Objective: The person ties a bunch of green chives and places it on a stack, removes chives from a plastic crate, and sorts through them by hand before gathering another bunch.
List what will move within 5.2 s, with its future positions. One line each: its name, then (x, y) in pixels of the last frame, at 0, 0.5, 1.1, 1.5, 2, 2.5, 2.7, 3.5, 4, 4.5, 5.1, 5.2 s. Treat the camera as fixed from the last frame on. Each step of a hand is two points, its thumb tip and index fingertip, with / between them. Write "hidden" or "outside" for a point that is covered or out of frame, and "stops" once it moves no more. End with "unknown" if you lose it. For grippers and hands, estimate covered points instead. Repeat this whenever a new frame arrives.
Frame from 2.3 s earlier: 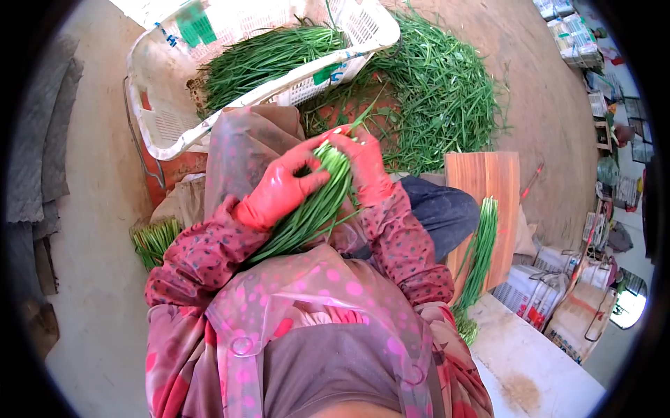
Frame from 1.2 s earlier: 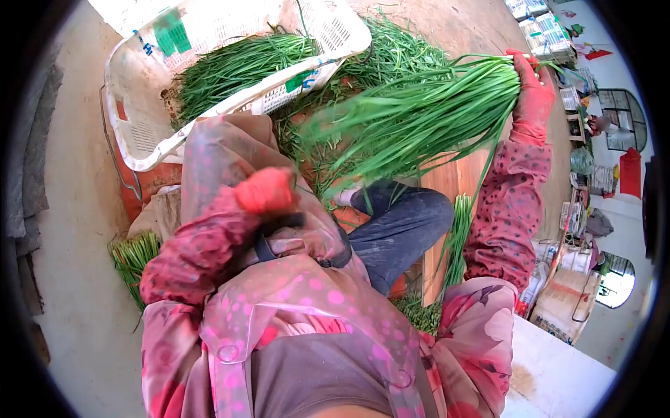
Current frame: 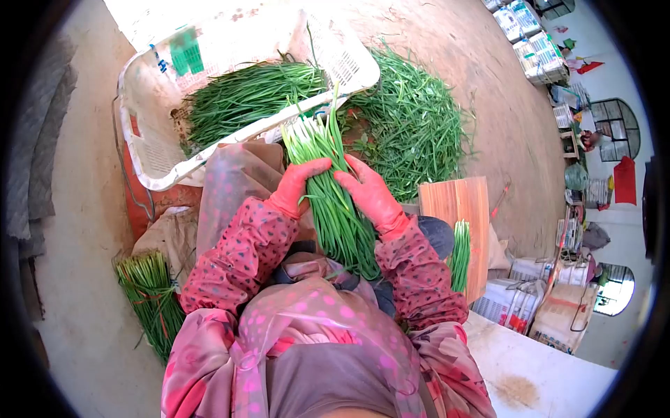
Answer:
bunch of green chives: (333, 199) (294, 208) (284, 178) (366, 208) (531, 266) (465, 261) (469, 258) hidden hidden hidden hidden hidden
bunch of green chives: hidden hidden hidden hidden hidden hidden hidden hidden (272, 92) (263, 96) (265, 82) (261, 80)
white plastic crate: (241, 94) (241, 94) (241, 94) (241, 94) (241, 94) (241, 94) (241, 94) (258, 93) (260, 92) (262, 91) (256, 111) (255, 106)
left hand: (325, 161)/(336, 151) (311, 168)/(332, 158) (279, 141)/(298, 139) (319, 144)/(329, 136) (296, 171)/(294, 172) (314, 214)/(310, 211) (345, 211)/(344, 202) (294, 72)/(283, 56) (298, 106)/(292, 83) (285, 99)/(285, 84) (277, 81)/(272, 76) (273, 79)/(265, 72)
right hand: (335, 175)/(339, 152) (343, 186)/(346, 188) (298, 203)/(315, 156) (383, 235)/(391, 192) (512, 279)/(529, 267) (457, 269)/(465, 261) (466, 261)/(479, 247) (343, 73)/(339, 63) unknown

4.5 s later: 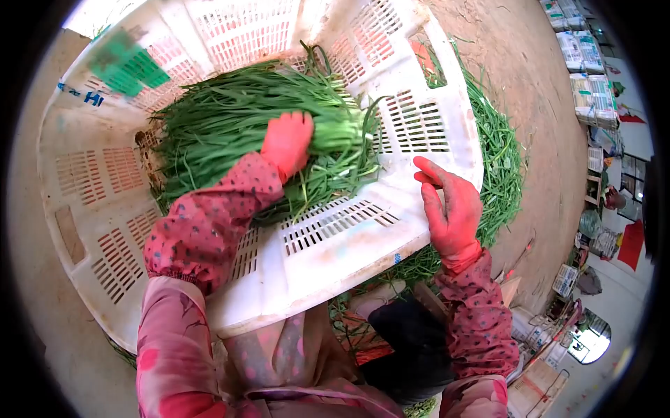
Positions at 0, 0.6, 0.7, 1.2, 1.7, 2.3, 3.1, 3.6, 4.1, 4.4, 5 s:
bunch of green chives: (267, 141) (269, 121) (263, 120) (279, 139) (265, 154) (279, 140) (369, 362) (364, 322) (354, 265) (397, 268) (381, 302)
white plastic crate: (262, 157) (256, 149) (254, 143) (240, 149) (234, 151) (241, 158) (224, 170) stops
left hand: (303, 149)/(306, 122) (292, 123)/(283, 106) (283, 121)/(271, 101) (291, 146)/(275, 131) (267, 89)/(275, 88) (274, 137)/(284, 140) (388, 409)/(411, 367) (347, 353)/(372, 331) (346, 348)/(349, 306) (369, 351)/(361, 307) (357, 326)/(365, 312)
right hand: (426, 186)/(423, 162) (386, 179)/(401, 138) (353, 151)/(367, 117) (270, 97)/(288, 79) (268, 97)/(286, 79) (319, 38)/(325, 33) (498, 364)/(518, 344) (422, 386)/(432, 344) (375, 299)/(370, 261) (367, 341)/(370, 305) (378, 342)/(374, 318)

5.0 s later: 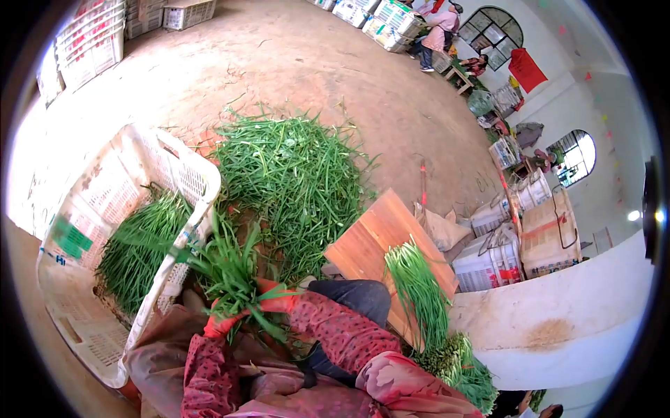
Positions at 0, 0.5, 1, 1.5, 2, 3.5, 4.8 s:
bunch of green chives: (232, 277) (232, 287) (210, 294) (258, 269) (249, 350) (213, 411) (226, 402)
left hand: (244, 309)/(244, 296) (230, 303)/(238, 296) (226, 300)/(233, 289) (255, 332)/(266, 334) (235, 316)/(271, 317) outside outside
right hand: (243, 301)/(234, 288) (245, 313)/(237, 298) (228, 314)/(222, 286) (259, 282)/(257, 265) (257, 364)/(238, 351) (257, 392)/(253, 384) (264, 300)/(263, 297)

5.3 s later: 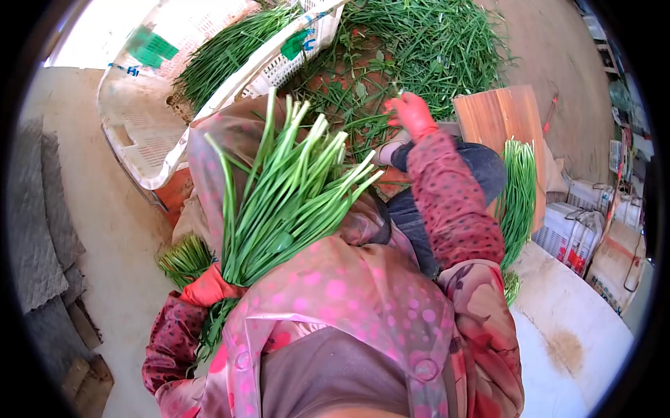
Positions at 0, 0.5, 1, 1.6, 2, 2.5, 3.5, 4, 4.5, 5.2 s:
bunch of green chives: (274, 214) (271, 212) (268, 209) (273, 216) (273, 178) (277, 156) (312, 180) (306, 205) (336, 208) (328, 211)
left hand: (248, 294)/(257, 269) (249, 292)/(254, 258) (249, 293)/(252, 257) (253, 293)/(258, 266) (237, 243)/(247, 211) (251, 224)/(247, 214) (225, 231)/(253, 176) (220, 236)/(209, 178) (324, 195)/(338, 189) (320, 207)/(333, 187)
right hand: (382, 103)/(380, 106) (381, 114)/(373, 120) (379, 132)/(373, 141) (388, 144)/(381, 149) (405, 151)/(404, 150) (319, 157)/(324, 139) (345, 122)/(312, 124) (339, 108)/(295, 119) (397, 129)/(387, 122) (379, 150)/(372, 149)

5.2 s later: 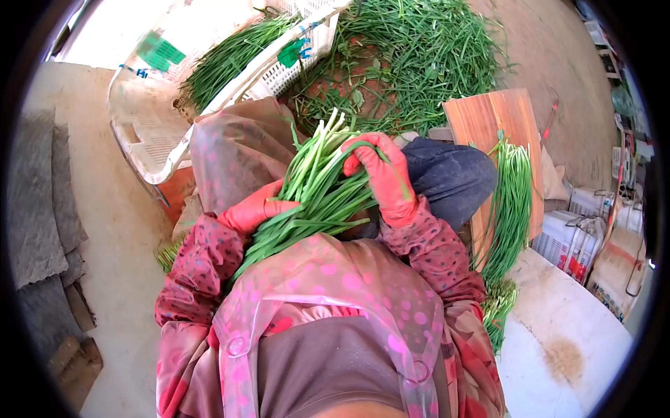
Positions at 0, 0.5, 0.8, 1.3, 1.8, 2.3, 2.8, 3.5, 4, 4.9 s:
bunch of green chives: (309, 204) (316, 195) (317, 198) (324, 208) (318, 204) (291, 199) (285, 204) (291, 212) (301, 194) (263, 198)
left hand: (300, 198)/(317, 183) (305, 220)/(313, 184) (308, 221)/(313, 184) (313, 222)/(312, 194) (304, 222)/(313, 196) (261, 182)/(283, 184) (273, 184)/(290, 188) (279, 183)/(301, 190) (278, 205)/(292, 188) (234, 207)/(253, 193)
right hand: (358, 147)/(351, 146) (436, 75)/(427, 81) (376, 102)/(368, 113) (313, 163)/(317, 153) (406, 68)/(405, 67) (361, 93)/(357, 93) (307, 140)/(303, 132) (297, 167)/(288, 147) (399, 95)/(406, 89) (296, 185)/(304, 177)

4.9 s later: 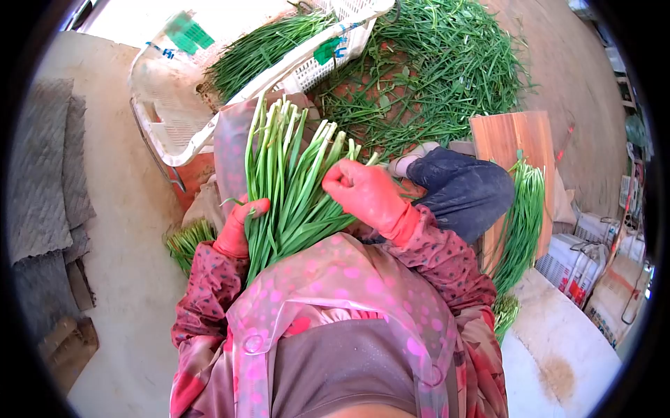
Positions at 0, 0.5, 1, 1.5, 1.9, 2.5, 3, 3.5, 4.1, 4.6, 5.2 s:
bunch of green chives: (293, 193) (297, 192) (302, 193) (302, 195) (308, 191) (315, 193) (315, 197) (317, 198) (297, 198) (299, 193) (301, 201)
left hand: (263, 200)/(281, 188) (264, 200)/(284, 191) (271, 197)/(293, 195) (272, 188)/(291, 193) (273, 191)/(295, 201) (291, 200)/(304, 194) (304, 204)/(312, 187) (296, 203)/(304, 192) (265, 194)/(284, 190) (263, 190)/(287, 188) (287, 195)/(319, 190)
right hand: (329, 185)/(338, 178) (376, 126)/(369, 117) (379, 89)/(381, 76) (361, 80)/(362, 82) (364, 98)/(366, 103) (401, 82)/(403, 70) (322, 153)/(318, 129) (409, 118)/(414, 114) (332, 111)/(320, 103) (371, 189)/(361, 183) (344, 204)/(338, 187)

